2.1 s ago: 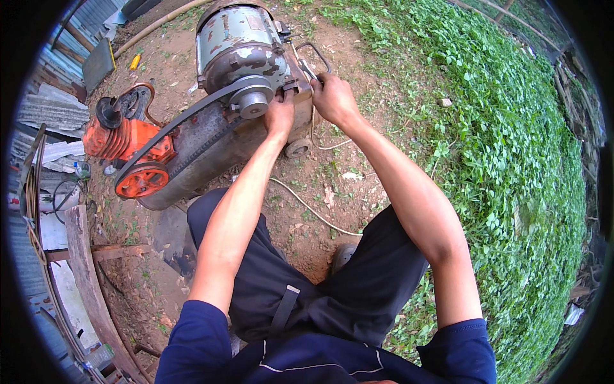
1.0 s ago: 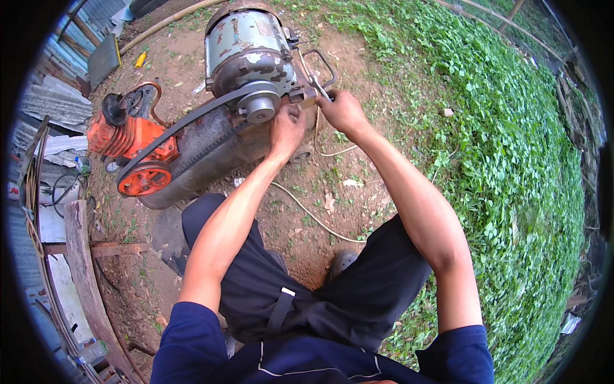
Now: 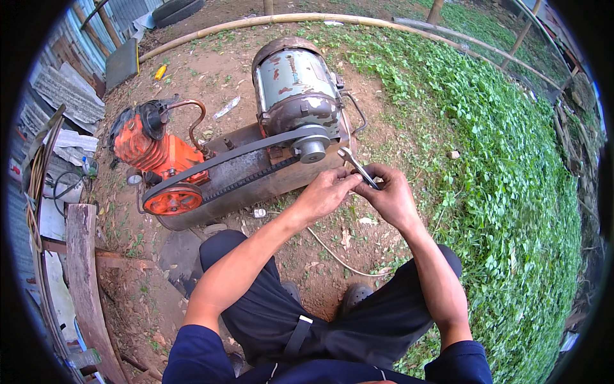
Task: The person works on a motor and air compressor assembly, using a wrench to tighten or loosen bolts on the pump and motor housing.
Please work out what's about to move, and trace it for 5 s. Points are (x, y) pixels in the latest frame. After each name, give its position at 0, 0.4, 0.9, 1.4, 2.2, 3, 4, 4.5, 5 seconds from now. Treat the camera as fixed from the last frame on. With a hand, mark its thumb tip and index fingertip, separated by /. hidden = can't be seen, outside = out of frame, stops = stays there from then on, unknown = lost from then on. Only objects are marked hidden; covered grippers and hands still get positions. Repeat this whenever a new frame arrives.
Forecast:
small silver combination wrench: (360, 169) (364, 159) (388, 153) (389, 152) (381, 154) (380, 154) (373, 163) (378, 155) (376, 153)
small metal bolt with nut: (351, 177) (346, 170) (369, 169) stops
left hand: (359, 176)/(361, 182) (340, 169)/(349, 173) (364, 167)/(365, 167) (360, 161)/(366, 159) (359, 162)/(362, 156) (360, 165)/(363, 160) (360, 165)/(362, 164) stops
right hand: (355, 184)/(357, 175) (363, 169)/(363, 164) (380, 167)/(378, 165) (384, 165)/(382, 163) (381, 170)/(378, 162) (379, 166)/(374, 165) (372, 173)/(376, 167) (374, 167)/(375, 171) (373, 160)/(369, 171)

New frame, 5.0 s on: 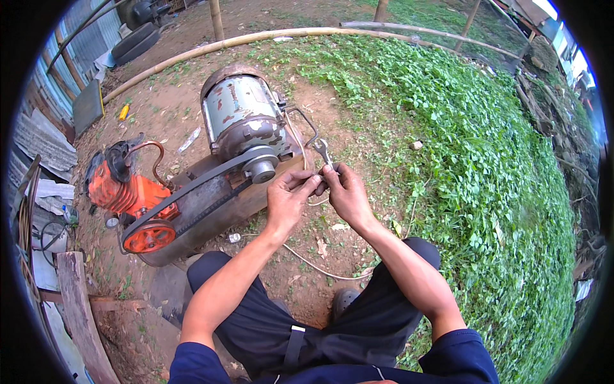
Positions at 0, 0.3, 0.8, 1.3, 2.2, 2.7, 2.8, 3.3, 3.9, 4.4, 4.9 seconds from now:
small silver combination wrench: (327, 160) (330, 161) (324, 162) (328, 165) (358, 169) (410, 194) (403, 191) (374, 185) (325, 164) (308, 161) (312, 169)
small metal bolt with nut: (319, 175) (315, 173) (316, 172) (312, 173) (344, 180) (400, 204) (394, 201) (357, 191) (295, 173) (283, 177) (313, 189)
left hand: (316, 178)/(315, 175) (309, 174)/(310, 171) (311, 174)/(312, 171) (309, 173)/(311, 171) (338, 176)/(339, 175) (393, 204)/(394, 201) (386, 200)/(387, 197) (351, 187)/(353, 184) (285, 176)/(286, 169) (280, 191)/(254, 157) (312, 201)/(290, 163)
right hand: (325, 168)/(324, 179) (317, 173)/(324, 173) (321, 172)/(327, 179) (318, 175)/(330, 181) (347, 185)/(359, 179) (404, 203)/(399, 215) (397, 201)/(395, 211) (363, 194)/(365, 205) (300, 179)/(305, 172) (299, 179)/(289, 169) (324, 168)/(300, 186)

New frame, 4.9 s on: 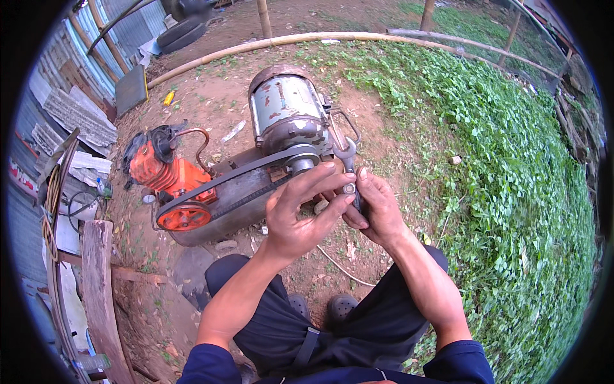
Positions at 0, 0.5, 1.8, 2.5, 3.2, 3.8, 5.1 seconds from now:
small silver combination wrench: (350, 171) (363, 166) (371, 163) (356, 164) (276, 200) (254, 197) (204, 232)
small metal bolt with nut: (349, 189) (351, 186) (362, 180) (352, 187) (276, 220) (249, 225) (196, 261)
left hand: (347, 200)/(330, 163) (351, 196)/(342, 174) (358, 189)/(352, 176) (353, 198)/(351, 180) (277, 228)/(275, 220) (237, 228)/(248, 215) (188, 267)/(196, 250)
right hand: (361, 171)/(337, 185) (361, 178)/(345, 175) (368, 175)/(356, 172) (354, 174)/(343, 178) (273, 213)/(271, 217) (252, 209)/(250, 213) (205, 245)/(207, 250)

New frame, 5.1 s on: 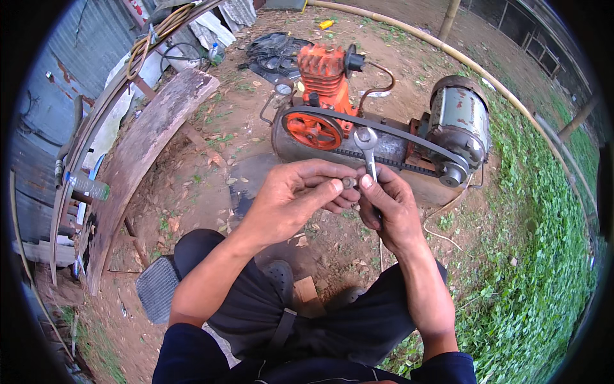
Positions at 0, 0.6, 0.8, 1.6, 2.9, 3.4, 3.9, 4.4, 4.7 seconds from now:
small silver combination wrench: (370, 163) (351, 155) (351, 152) (350, 148) (313, 164) (320, 162) (326, 187) outside hidden
small metal bolt with nut: (348, 182) (333, 168) (335, 160) (335, 155) hidden hidden hidden hidden hidden
left hand: (339, 182)/(351, 173) (325, 168)/(330, 162) (325, 160)/(329, 157) (321, 154)/(321, 151) (191, 100)/(185, 94) (187, 97)/(172, 91) (317, 178)/(314, 173) (305, 380)/(266, 310) unknown
right hand: (365, 175)/(354, 180) (340, 167)/(340, 168) (339, 164)/(338, 163) (342, 157)/(339, 156) (313, 172)/(319, 175) (322, 171)/(326, 170) (327, 204)/(328, 195) unknown

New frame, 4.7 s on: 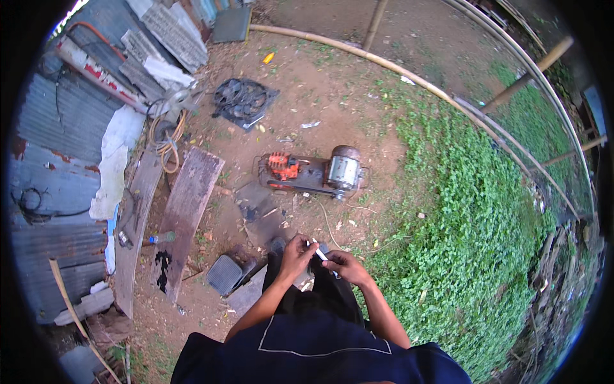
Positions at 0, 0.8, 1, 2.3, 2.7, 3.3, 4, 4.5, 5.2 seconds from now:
small silver combination wrench: (320, 254) (433, 211) (449, 185) (436, 40) (412, 28) (343, 15) (300, 35) (289, 59) (288, 93)
left hand: (316, 244)/(312, 242) (409, 215)/(406, 202) (447, 197)/(451, 182) (438, 36)/(434, 37) (418, 30)/(409, 27) (340, 13)/(338, 17) (299, 38)/(298, 42) (286, 62)/(288, 63) (284, 99)/(288, 100)
right hand: (324, 262)/(324, 262) (440, 214)/(435, 206) (463, 181)/(457, 176) (448, 35)/(427, 41) (403, 13)/(393, 31) outside/(329, 1) (287, 31)/(293, 35) (292, 51)/(292, 55) (290, 89)/(292, 89)

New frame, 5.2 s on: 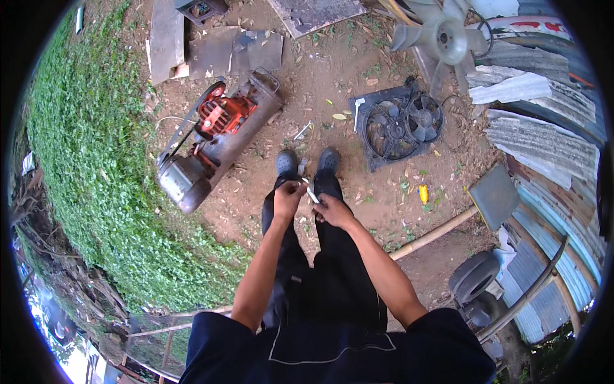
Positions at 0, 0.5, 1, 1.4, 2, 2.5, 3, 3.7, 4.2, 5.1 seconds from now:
small silver combination wrench: (313, 196) (303, 182) (344, 115) (364, 107) (359, 120) (359, 121) stops
long silver combination wrench: (356, 117) (356, 117) (356, 117) (356, 117) (356, 117) (356, 117) (356, 115) (355, 112) (338, 110) (328, 75)
left hand: (305, 184)/(302, 189) (299, 175)/(302, 179) (320, 121)/(317, 122) (339, 88)/(326, 92) (318, 100)/(311, 95) (321, 101)/(316, 96) (317, 102)/(315, 98) (316, 103)/(314, 98) (328, 105)/(322, 101) (326, 76)/(330, 76)
right hand: (314, 204)/(314, 206) (301, 187)/(303, 190) (339, 115)/(341, 119) (366, 109)/(368, 111) (361, 119)/(364, 121) (363, 119)/(366, 119) (361, 116)/(364, 116) (354, 121)/(358, 120) (343, 112)/(343, 114) (343, 62)/(343, 58)

